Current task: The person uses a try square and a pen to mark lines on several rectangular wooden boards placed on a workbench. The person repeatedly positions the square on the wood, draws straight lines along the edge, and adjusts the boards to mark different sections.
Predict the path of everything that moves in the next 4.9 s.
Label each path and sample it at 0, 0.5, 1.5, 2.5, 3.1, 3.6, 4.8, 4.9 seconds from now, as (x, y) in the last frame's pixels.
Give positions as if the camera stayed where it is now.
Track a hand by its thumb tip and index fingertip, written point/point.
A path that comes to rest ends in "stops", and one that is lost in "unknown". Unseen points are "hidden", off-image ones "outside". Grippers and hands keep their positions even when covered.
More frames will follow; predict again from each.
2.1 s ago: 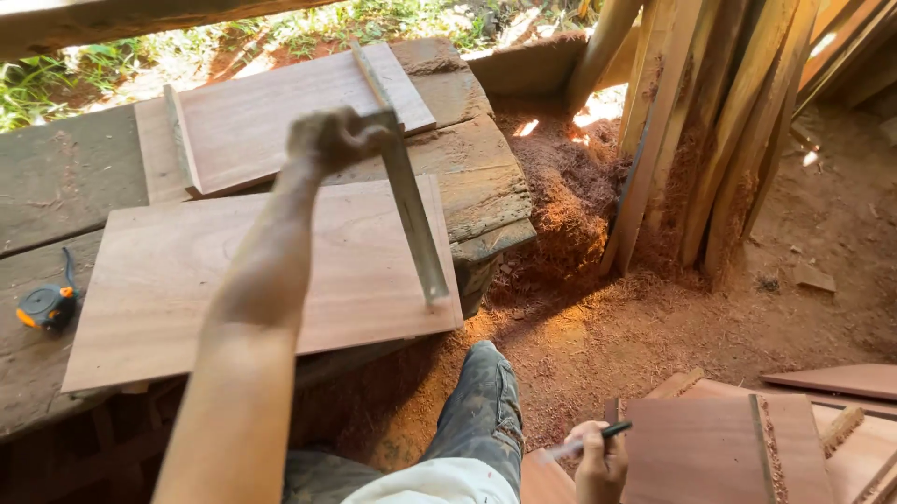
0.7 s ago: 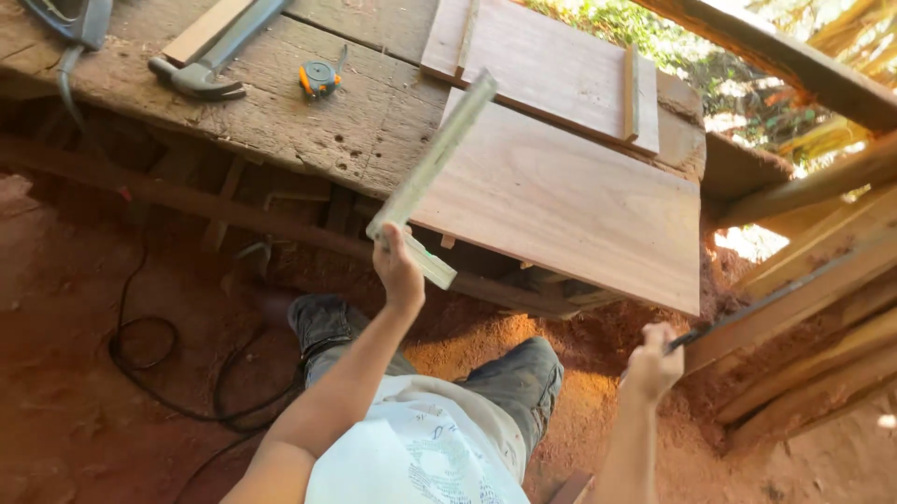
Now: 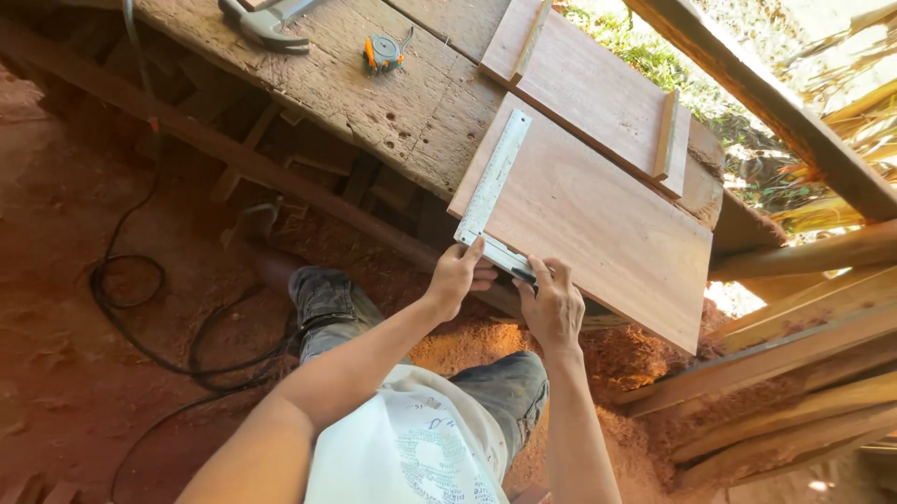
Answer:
metal try square: (489, 189) (488, 177) (482, 174) (482, 175) (485, 169) (496, 160) (504, 153) (503, 152)
pen with black cap: (530, 279) (531, 271) (542, 267) (544, 270) (631, 221) (504, 174) (495, 176) (495, 171)
left hand: (480, 244)/(482, 252) (512, 261)/(519, 232) (508, 258)/(515, 231) unknown
right hand: (517, 281)/(532, 257) (519, 272)/(533, 247) (524, 271)/(536, 249) (524, 271)/(537, 249) (631, 196)/(595, 204) (482, 194)/(487, 188) stops

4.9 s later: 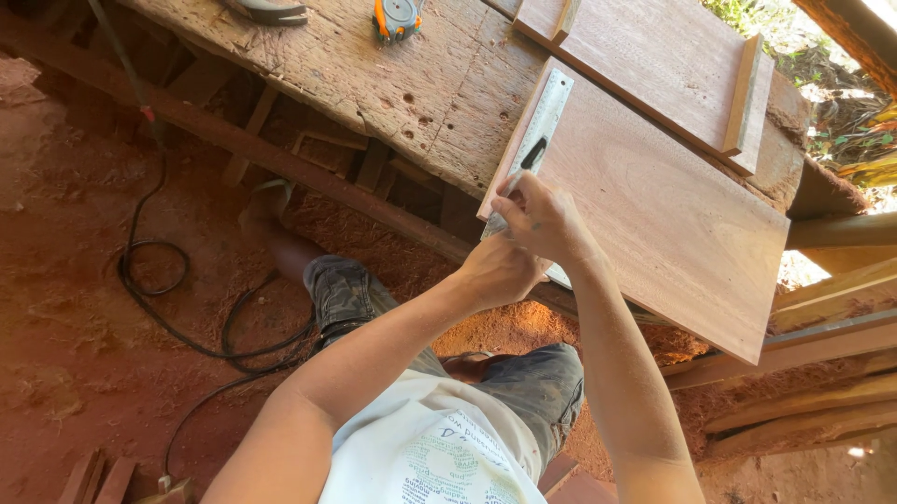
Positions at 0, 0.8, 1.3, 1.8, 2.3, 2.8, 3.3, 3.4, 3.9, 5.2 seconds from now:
metal try square: (530, 146) (519, 187) (523, 174) (523, 172) (519, 175) (519, 203) (522, 312) (553, 312) (603, 171) (528, 125)
pen with black cap: (520, 171) (564, 78) (583, 29) (591, 22) (658, 103) (616, 373) (657, 442) (692, 442) (698, 239) (614, 109)
left hand: (542, 266)/(539, 264) (550, 272)/(560, 246) (544, 264)/(557, 245) (547, 269)/(556, 245) (542, 275)/(553, 252) (565, 305)/(557, 278) (616, 441)/(589, 410) (629, 448)/(621, 414) (525, 291)/(523, 266) (579, 222)/(550, 155)
right hand: (498, 204)/(507, 194) (539, 108)/(550, 105) (557, 58)/(566, 56) (563, 43)/(570, 43) (613, 101)/(616, 101) (612, 337)/(616, 322) (617, 402)/(643, 404) (625, 410)/(667, 406) (703, 211)/(701, 202) (601, 95)/(611, 75)

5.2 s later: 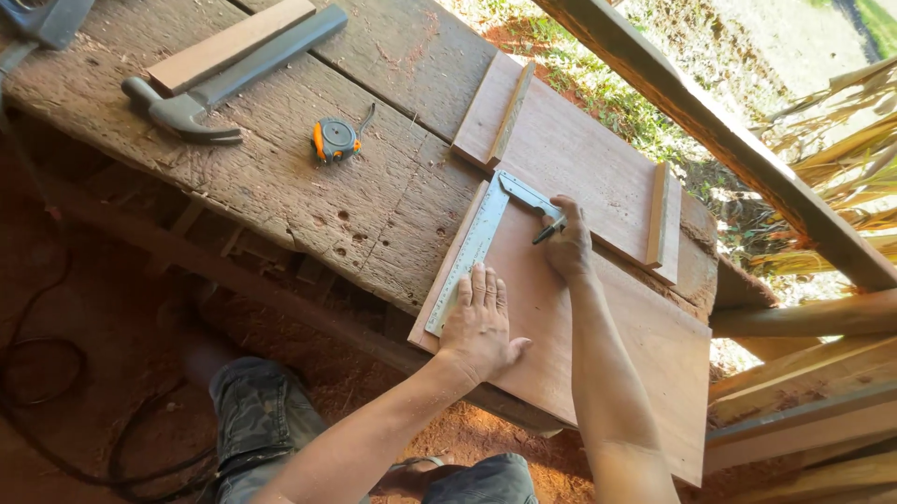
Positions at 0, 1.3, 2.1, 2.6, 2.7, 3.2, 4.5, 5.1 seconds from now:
left hand: (527, 341)/(498, 274) (523, 328)/(498, 268) stops

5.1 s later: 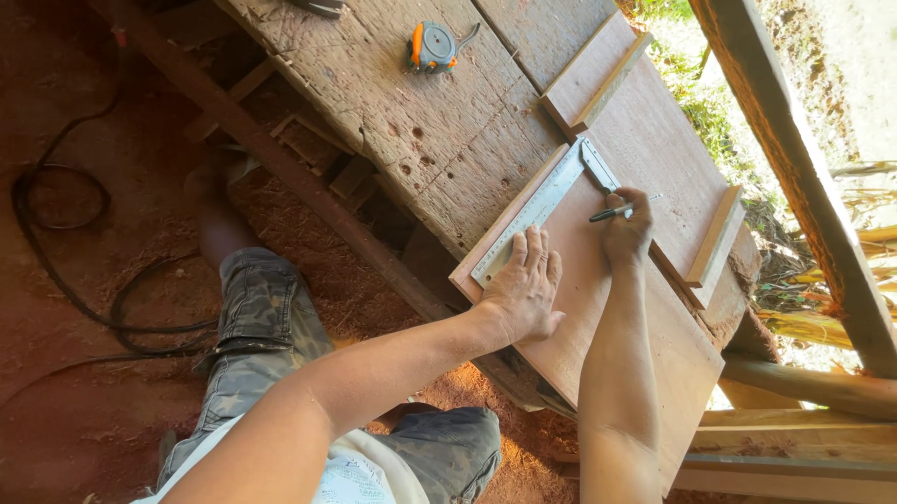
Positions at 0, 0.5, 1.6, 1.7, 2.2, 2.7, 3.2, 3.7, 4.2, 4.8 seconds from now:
pen with black cap: (622, 210) (621, 207) (628, 205) (630, 206) (631, 208) (660, 179) (605, 133) (595, 129) (593, 140) (614, 197)
right hand: (612, 194)/(616, 193) (612, 192)/(614, 191) (617, 196)/(630, 187) (617, 197)/(629, 189) (619, 196)/(630, 190) (646, 165)/(642, 170) (582, 142)/(579, 143) (574, 141)/(578, 143) (583, 138)/(586, 139) (606, 184)/(626, 179)

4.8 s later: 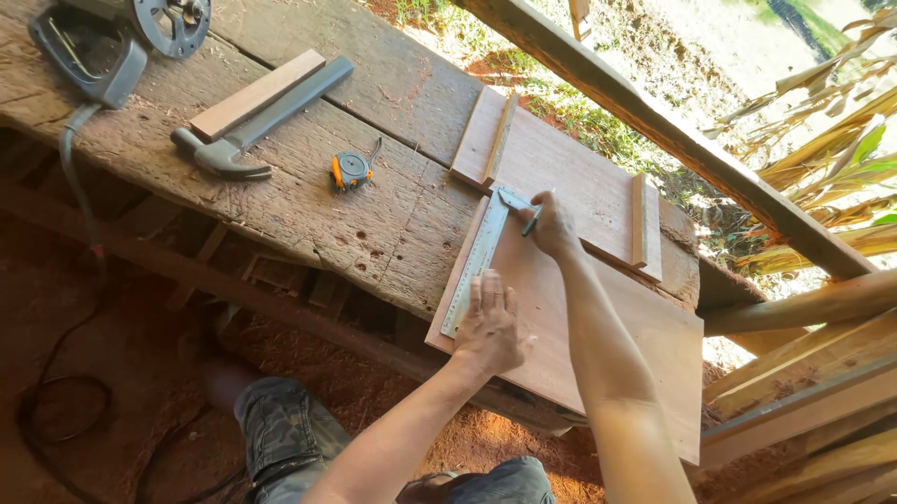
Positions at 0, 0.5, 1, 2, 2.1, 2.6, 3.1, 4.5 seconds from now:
metal try square: (481, 252) (721, 334) outside outside (594, 493) outside outside (562, 473)
pen with black cap: (534, 218) (749, 441) outside outside outside outside outside outside
plain rectangular wooden board: (572, 322) (569, 314) (573, 334) (527, 342) (524, 349) (512, 349) (503, 332) (483, 295)
left hand: (527, 338)/(501, 285) (535, 356)/(516, 345) outside/(515, 494) (473, 390)/(498, 370) (465, 399)/(492, 378) (454, 382)/(474, 372) (433, 349)/(457, 345) (552, 448)/(556, 440)
right hand: (523, 211)/(537, 201) (740, 401)/(735, 405) outside outside (590, 484)/(579, 480) (609, 490)/(597, 481) outside (603, 503)/(601, 492)

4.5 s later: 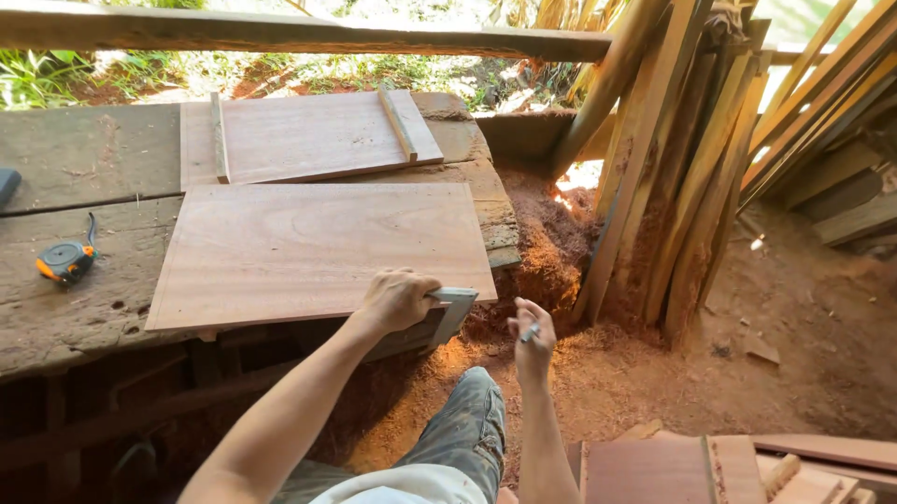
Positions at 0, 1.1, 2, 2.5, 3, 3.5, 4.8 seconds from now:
metal try square: (454, 309) (480, 296) (482, 294) (480, 294) (482, 295) (421, 318) (433, 355)
pen with black cap: (530, 332) (507, 339) (506, 330) (505, 323) (508, 325) (501, 376) (513, 369)
plain rectangular wooden board: (325, 248) (325, 248) (325, 248) (325, 248) (325, 248) (325, 248) (376, 238)
left hand: (432, 298)/(434, 290) (450, 291)/(448, 282) (450, 293)/(447, 283) (447, 294)/(446, 282) (448, 294)/(447, 282) (395, 341)/(394, 332) (353, 306)/(355, 288)
right hand: (515, 308)/(513, 301) (501, 331)/(503, 324) (501, 326)/(503, 311) (500, 316)/(498, 305) (506, 315)/(500, 306) (497, 360)/(489, 352) (491, 381)/(495, 365)

